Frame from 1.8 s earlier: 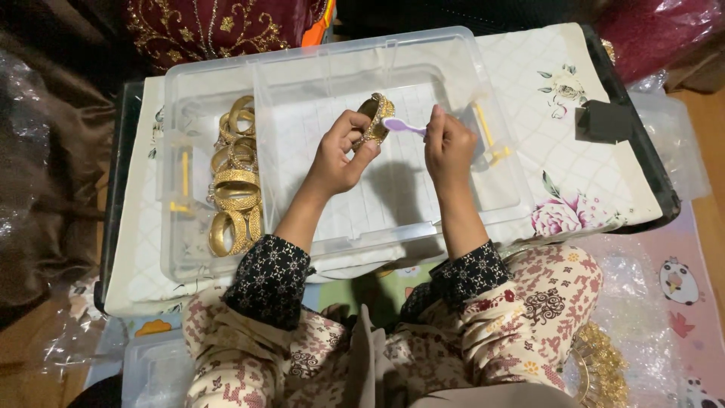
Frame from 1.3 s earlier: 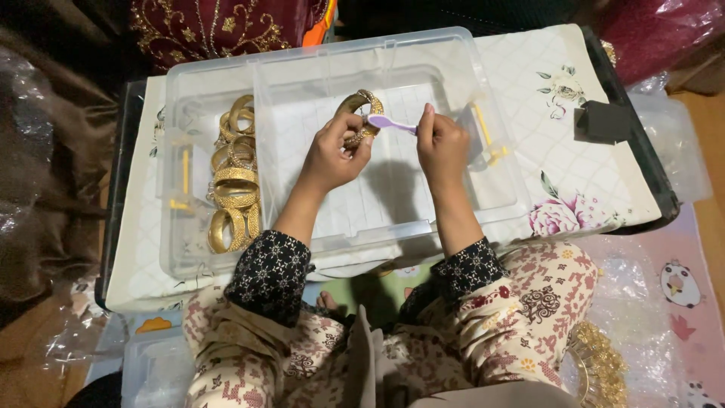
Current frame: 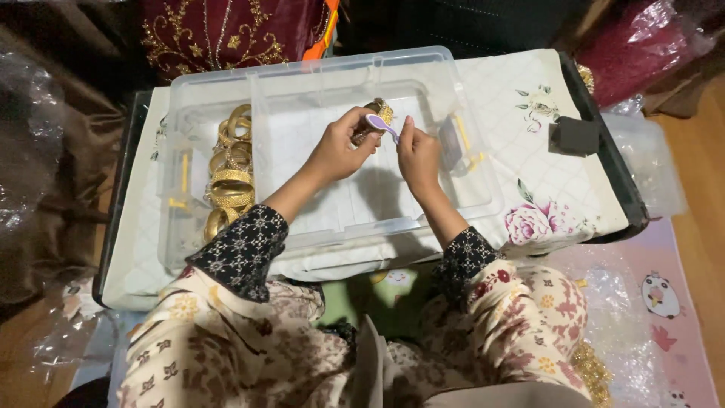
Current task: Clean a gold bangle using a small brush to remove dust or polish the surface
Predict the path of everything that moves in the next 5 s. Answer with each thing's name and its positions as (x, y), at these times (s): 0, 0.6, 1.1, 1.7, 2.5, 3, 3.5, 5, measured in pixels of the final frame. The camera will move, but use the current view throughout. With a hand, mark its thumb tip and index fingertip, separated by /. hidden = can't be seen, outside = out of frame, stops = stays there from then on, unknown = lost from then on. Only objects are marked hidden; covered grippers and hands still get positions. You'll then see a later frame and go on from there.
gold bangle: (376, 119) (360, 108) (361, 113) (362, 118) (362, 125) (360, 123) (358, 123) (371, 123)
small purple brush: (389, 130) (389, 124) (394, 135) (391, 140) (399, 135) (393, 139) (383, 148) (391, 146)
left hand: (375, 134)/(380, 119) (364, 123)/(371, 106) (364, 128)/(367, 111) (364, 137)/(367, 119) (367, 140)/(368, 126) (364, 140)/(366, 128) (362, 140)/(364, 127) (374, 147)/(372, 136)
right hand: (408, 121)/(402, 154) (404, 126)/(409, 146) (406, 143)/(410, 158) (403, 145)/(407, 159) (412, 142)/(413, 157) (407, 144)/(410, 159) (398, 151)/(405, 160) (405, 147)/(410, 157)

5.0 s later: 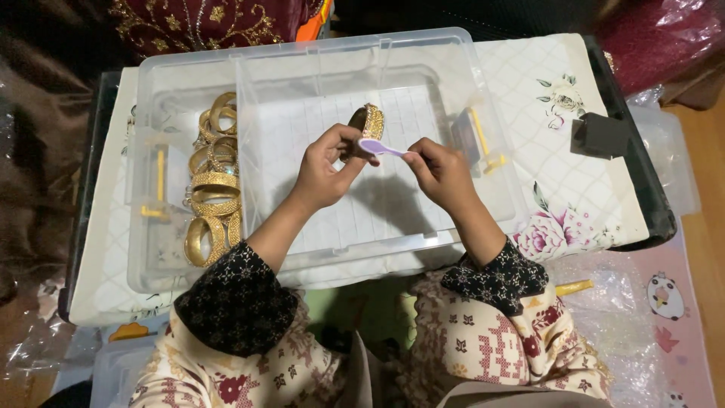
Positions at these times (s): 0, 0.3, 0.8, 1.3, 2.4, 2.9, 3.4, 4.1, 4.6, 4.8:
small purple brush: (389, 151) (390, 149) (399, 133) (388, 149) (407, 137) (410, 137) (417, 136) (394, 167) (405, 142) (395, 146)
right hand: (403, 152)/(409, 162) (405, 150)/(410, 161) (415, 141)/(418, 154) (404, 153)/(409, 164) (418, 143)/(418, 159) (422, 139)/(419, 158) (410, 148)/(423, 157) (393, 171)/(411, 174) (406, 155)/(423, 163) (399, 157)/(417, 165)

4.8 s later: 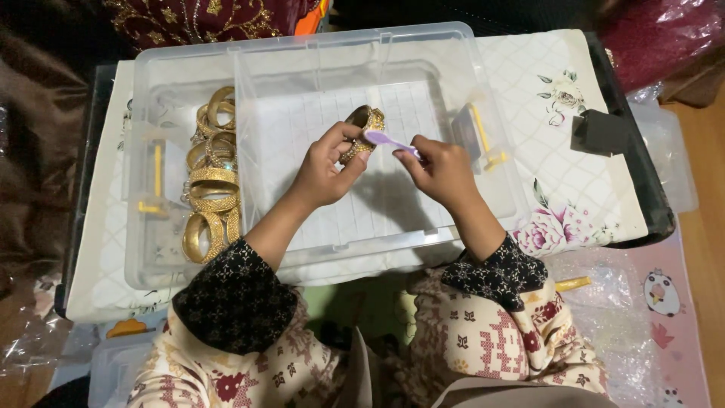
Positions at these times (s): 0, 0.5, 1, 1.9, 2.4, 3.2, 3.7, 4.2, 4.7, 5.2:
small purple brush: (393, 142) (387, 155) (407, 132) (391, 152) (398, 139) (395, 138) (387, 158) (402, 142) (394, 152) (407, 150)
right hand: (397, 152)/(416, 161) (391, 162)/(412, 167) (406, 147)/(423, 158) (393, 160)/(415, 166) (401, 154)/(423, 162) (398, 152)/(420, 160) (391, 167)/(408, 169) (403, 156)/(419, 163) (396, 160)/(415, 166) (403, 155)/(420, 164)

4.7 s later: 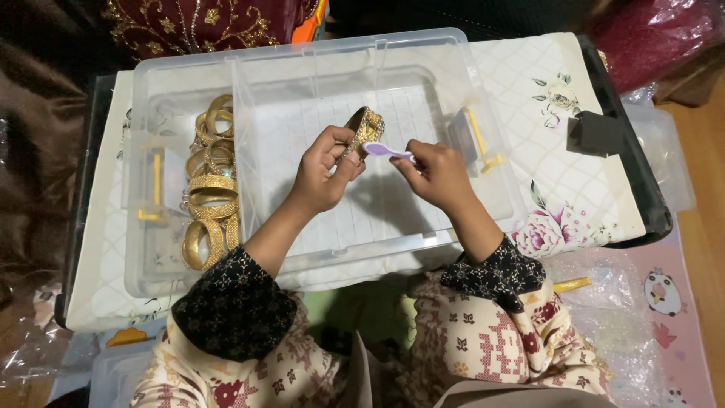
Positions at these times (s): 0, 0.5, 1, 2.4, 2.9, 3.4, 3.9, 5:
small purple brush: (392, 153) (405, 150) (398, 138) (399, 149) (418, 136) (393, 152) (402, 142) (404, 134)
left hand: (355, 152)/(360, 144) (357, 152)/(360, 143) (355, 151)/(360, 141) (371, 157)/(366, 148) (372, 155)/(361, 136) (369, 160)/(373, 136) (367, 157)/(370, 140) (370, 157)/(365, 144)
right hand: (394, 160)/(412, 166) (401, 155)/(418, 164) (401, 152)/(415, 158) (398, 159)/(404, 162) (411, 148)/(413, 155) (400, 157)/(407, 163) (407, 152)/(415, 159) (412, 144)/(423, 155)

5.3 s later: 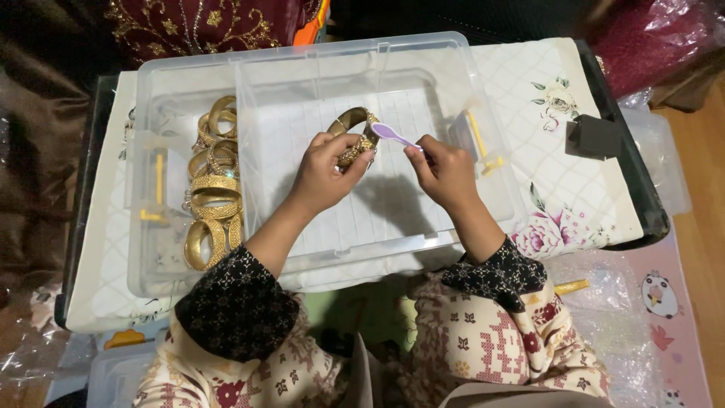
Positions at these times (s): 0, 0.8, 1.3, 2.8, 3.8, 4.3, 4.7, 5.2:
gold bangle: (352, 135) (356, 137) (358, 133) (360, 132) (358, 134) (358, 135) (364, 131) (367, 136)
small purple brush: (399, 138) (394, 143) (403, 141) (403, 141) (406, 139) (394, 146) (402, 138) (388, 158)
right hand: (407, 150)/(419, 160) (403, 151)/(416, 164) (410, 148)/(419, 161) (409, 150)/(420, 159) (411, 147)/(422, 156) (402, 154)/(417, 162) (408, 148)/(425, 155) (397, 163)/(415, 166)

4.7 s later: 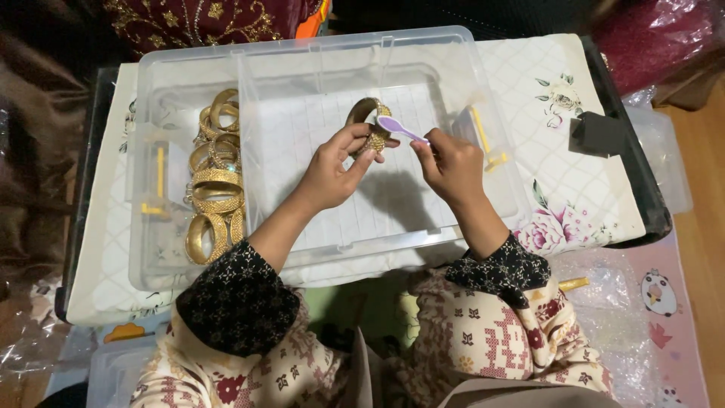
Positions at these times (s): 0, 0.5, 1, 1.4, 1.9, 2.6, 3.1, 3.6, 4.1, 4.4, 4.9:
small purple brush: (406, 133) (390, 153) (410, 135) (396, 153) (414, 139) (399, 146) (396, 153) (405, 140) (399, 141) (405, 140) (419, 135)
right hand: (412, 143)/(428, 150) (400, 158)/(418, 161) (414, 146)/(428, 154) (404, 157)/(418, 163) (417, 149)/(425, 157) (403, 153)/(419, 158) (404, 158)/(419, 162) (409, 147)/(425, 155) (406, 149)/(422, 158) (409, 148)/(421, 161) (421, 144)/(429, 162)

